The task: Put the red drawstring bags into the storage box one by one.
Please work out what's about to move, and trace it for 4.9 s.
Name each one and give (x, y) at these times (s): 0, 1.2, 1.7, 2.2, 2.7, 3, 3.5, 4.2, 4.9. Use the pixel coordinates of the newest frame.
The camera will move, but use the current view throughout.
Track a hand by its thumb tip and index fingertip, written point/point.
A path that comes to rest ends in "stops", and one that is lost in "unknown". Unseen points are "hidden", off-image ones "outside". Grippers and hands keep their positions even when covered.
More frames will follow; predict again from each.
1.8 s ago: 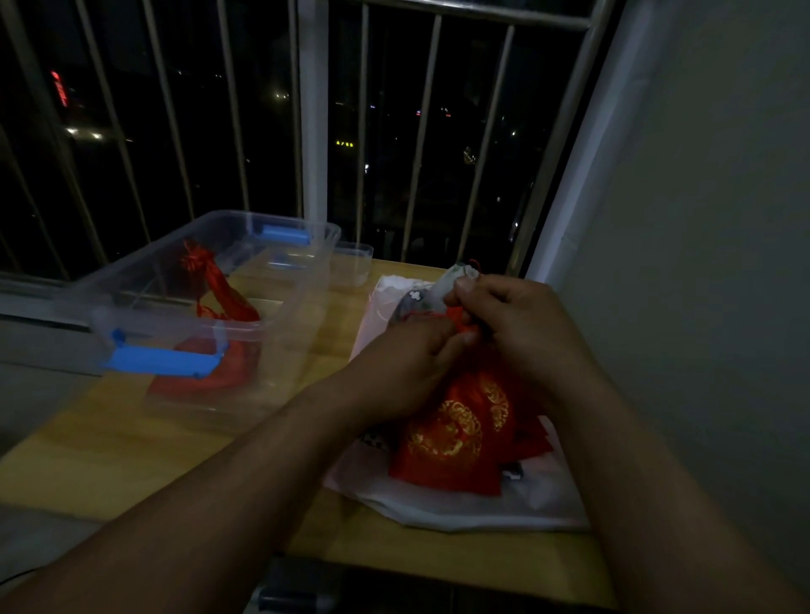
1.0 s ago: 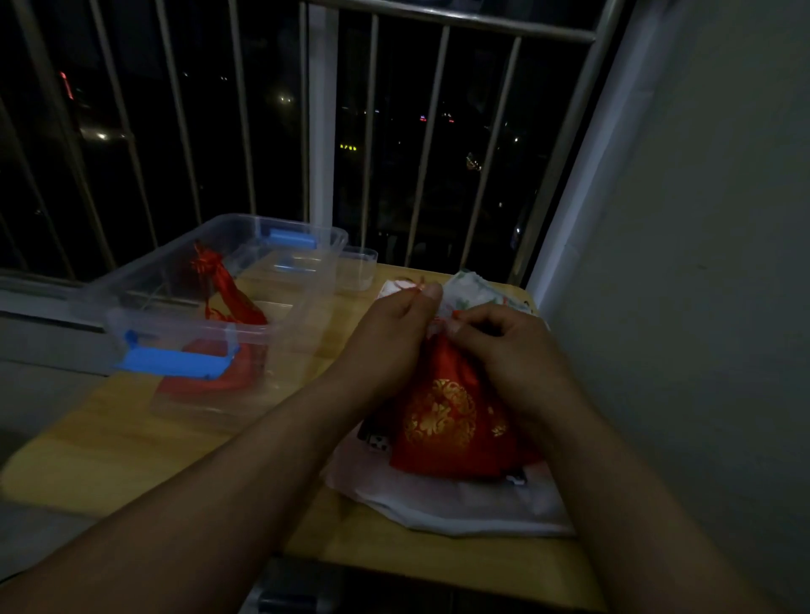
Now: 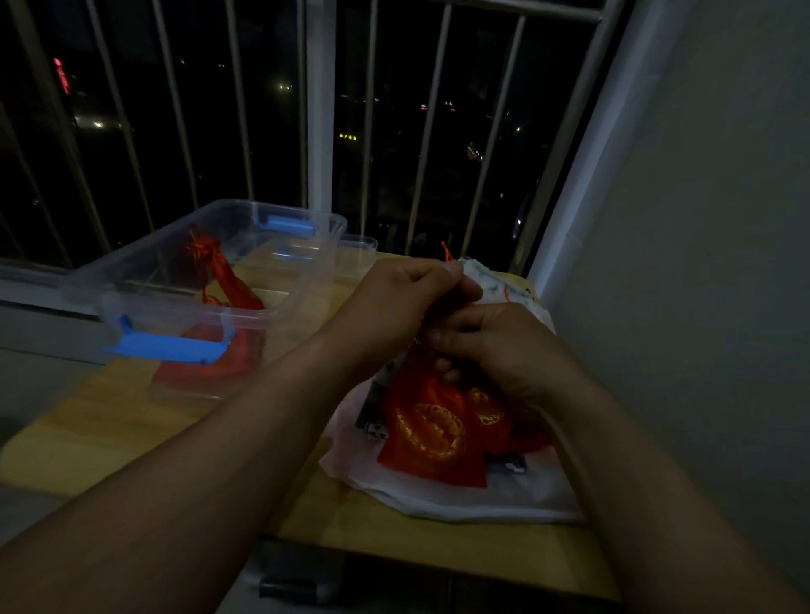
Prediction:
red drawstring bag with gold emblem: (432, 422) (428, 410) (428, 413) (428, 414) (427, 415) (428, 415) (426, 417) (431, 403) (440, 375)
left hand: (453, 260)/(473, 287) (445, 313)/(444, 341) (443, 338)/(435, 340) (434, 333)/(435, 338) (445, 338)/(438, 333) (448, 339)/(453, 331) (446, 331)/(441, 339) (434, 317)/(424, 328) (444, 321)/(444, 344)
right hand: (429, 332)/(422, 337) (450, 319)/(442, 324) (449, 324)/(444, 326) (453, 329)/(447, 328) (457, 327)/(448, 327) (457, 328)/(446, 327) (441, 319)/(428, 321) (450, 303)/(438, 304) (475, 287)/(462, 290)

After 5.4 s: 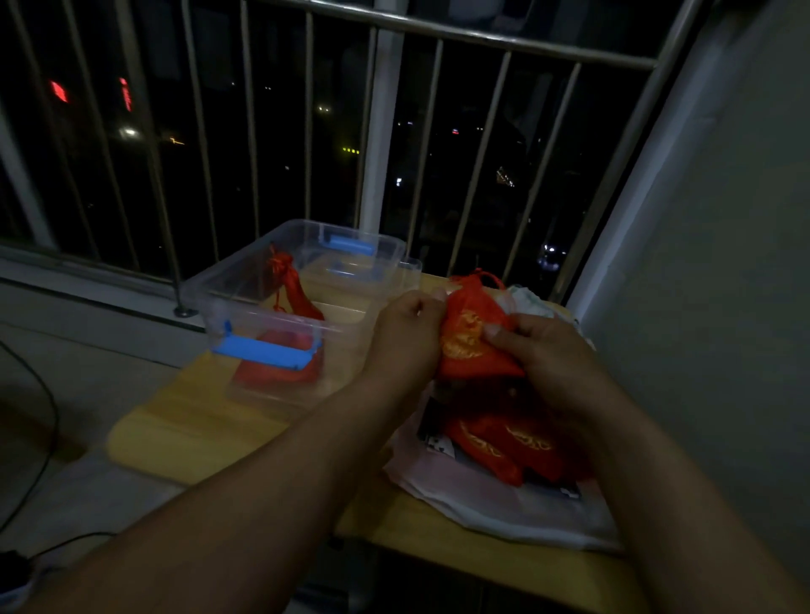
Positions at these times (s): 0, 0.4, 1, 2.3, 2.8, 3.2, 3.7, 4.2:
red drawstring bag with gold emblem: (473, 335) (402, 220) (356, 311) stops
red drawstring bag with gold emblem: (525, 430) (525, 430) (530, 402) (519, 380) (537, 389) (531, 388) (526, 393) (520, 395)
left hand: (437, 290)/(454, 312) (440, 327)/(462, 335) (497, 338)/(498, 335) (493, 327)/(508, 332) (509, 338)/(507, 315) (493, 328)/(492, 345) (476, 306)/(480, 343) (461, 309)/(464, 341)
right hand: (484, 324)/(474, 329) (418, 208)/(413, 228) (567, 297)/(551, 314) (538, 336)/(536, 314) (560, 326)/(545, 325) (557, 329)/(547, 330) (583, 332)/(566, 339) (597, 324)/(580, 326)

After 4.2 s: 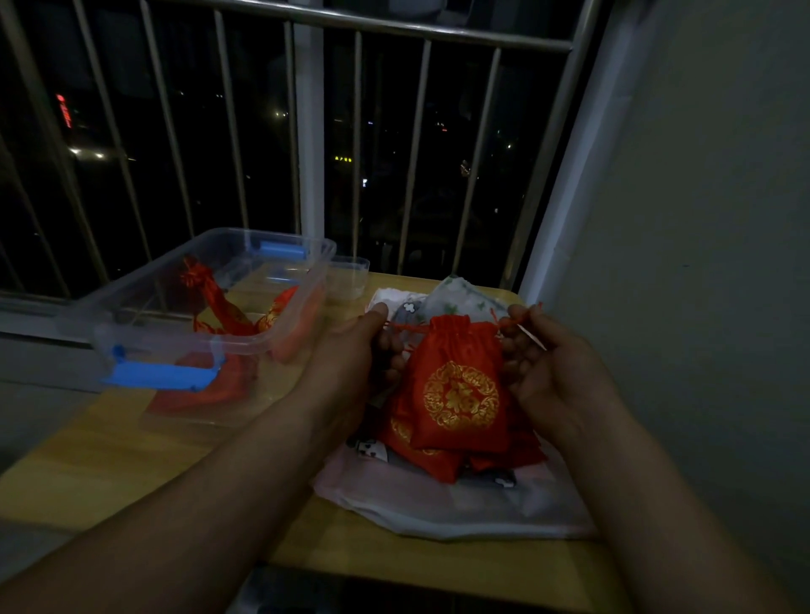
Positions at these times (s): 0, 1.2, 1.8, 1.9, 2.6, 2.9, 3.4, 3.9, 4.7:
red drawstring bag with gold emblem: (461, 387) (456, 392) (455, 388) (452, 386) (454, 405) (452, 409) (443, 416) (434, 398) (424, 427)
left hand: (385, 306)/(387, 340) (383, 310)/(398, 325) (366, 317)/(383, 317) (363, 311)/(382, 311) (468, 310)/(464, 333) (463, 305)/(464, 337) (429, 288)/(444, 312) (404, 287)/(410, 310) (431, 266)/(448, 291)
right hand: (523, 307)/(505, 311) (535, 319)/(528, 319) (543, 325)/(541, 324) (538, 326)/(537, 326) (475, 262)/(454, 269) (498, 258)/(477, 258) (441, 340)/(437, 341) (458, 319)/(453, 324) (429, 342)/(425, 348)

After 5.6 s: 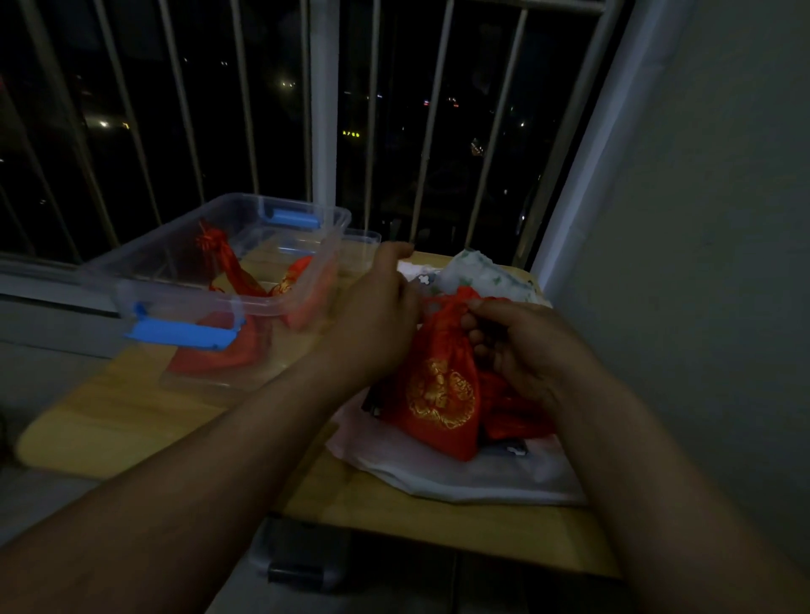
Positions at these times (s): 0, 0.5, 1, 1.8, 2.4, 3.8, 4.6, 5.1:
red drawstring bag with gold emblem: (438, 385) (437, 396) (439, 389) (439, 392) (438, 399) (444, 394) (443, 369) (445, 346)
left hand: (415, 278)/(413, 243) (442, 309)/(449, 307) (441, 300)/(441, 326) (457, 324)/(454, 306) (451, 317)/(445, 318) (435, 312)/(433, 320) (422, 299)/(421, 310) (422, 296)/(420, 316)
right hand: (468, 306)/(462, 312) (455, 308)/(445, 321) (451, 309)/(447, 308) (461, 311)/(457, 310) (454, 309)/(445, 310) (456, 304)/(449, 304) (475, 297)/(467, 299) (469, 275)/(446, 295)

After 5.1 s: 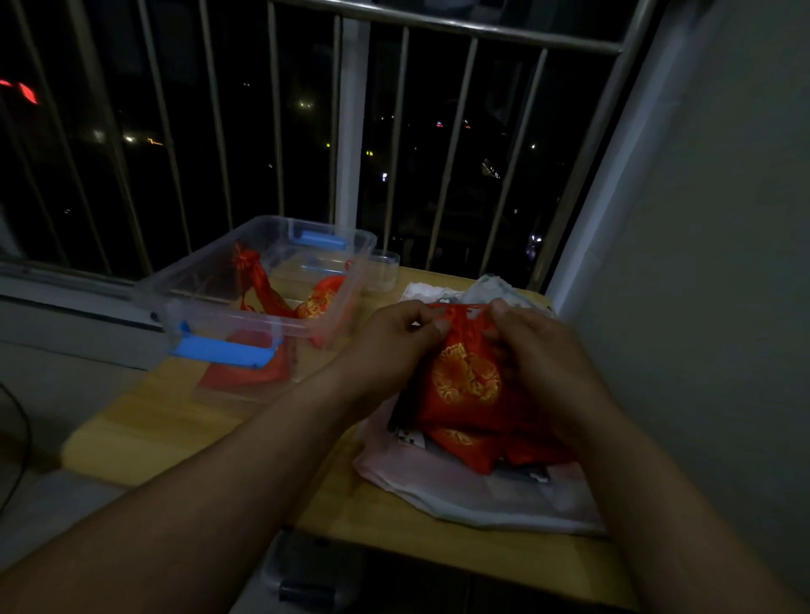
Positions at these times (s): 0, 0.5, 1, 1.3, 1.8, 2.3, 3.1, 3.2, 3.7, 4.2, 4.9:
red drawstring bag with gold emblem: (464, 368) (443, 250) (277, 360) stops
red drawstring bag with gold emblem: hidden (451, 364) (451, 364) (465, 362) (498, 358) (514, 348) (508, 376) (507, 375) (505, 373) (488, 376) (489, 425)
left hand: (447, 321)/(445, 340) (409, 330)/(429, 333) (420, 328)/(429, 334) (434, 331)/(437, 339) (480, 345)/(486, 342) (479, 339)/(480, 339) (464, 296)/(491, 315) (460, 295)/(487, 314) (444, 297)/(455, 330) (414, 300)/(423, 316) (502, 336)/(513, 340)
right hand: (494, 303)/(471, 321) (451, 234)/(444, 239) (388, 235)/(383, 254) (496, 293)/(487, 313) (517, 342)/(523, 357) (528, 331)/(530, 320) (514, 312)/(500, 310) (515, 308)/(505, 304) (551, 305)/(527, 315) (572, 315)/(563, 328) (505, 270)/(483, 303)

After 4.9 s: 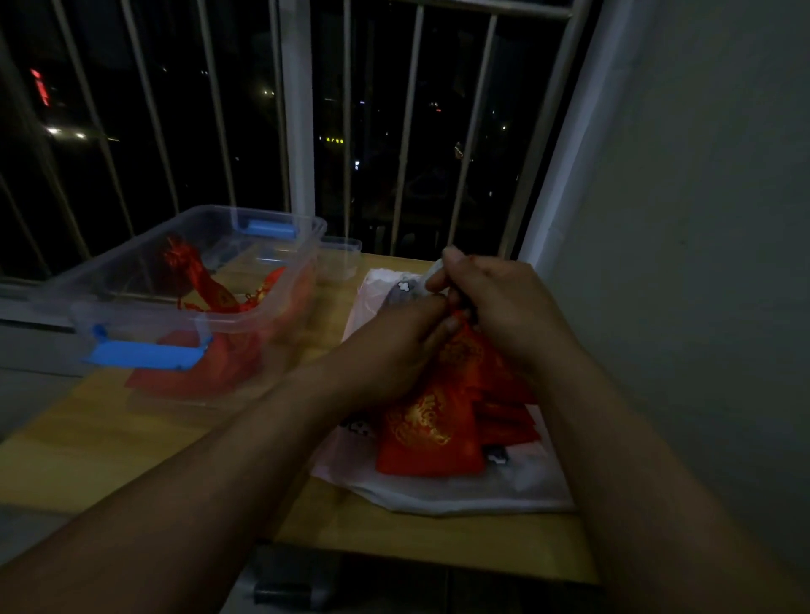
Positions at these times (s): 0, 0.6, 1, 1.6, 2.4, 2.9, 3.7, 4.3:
red drawstring bag with gold emblem: (428, 413) (419, 410) (439, 397) (422, 404) (428, 387) (392, 418) (408, 403) (410, 403)
left hand: (454, 317)/(467, 320) (426, 294)/(439, 324) (414, 274)/(421, 311) (408, 272)/(410, 296) (382, 267)/(388, 297) (419, 261)/(438, 289) (427, 321)/(419, 332) (421, 325)/(415, 346)
right hand: (450, 246)/(431, 284) (428, 328)/(420, 325) (430, 316)/(423, 324) (424, 330)/(412, 333) (433, 312)/(418, 317) (419, 332)/(413, 338) (436, 320)/(431, 330) (434, 327)/(434, 331)

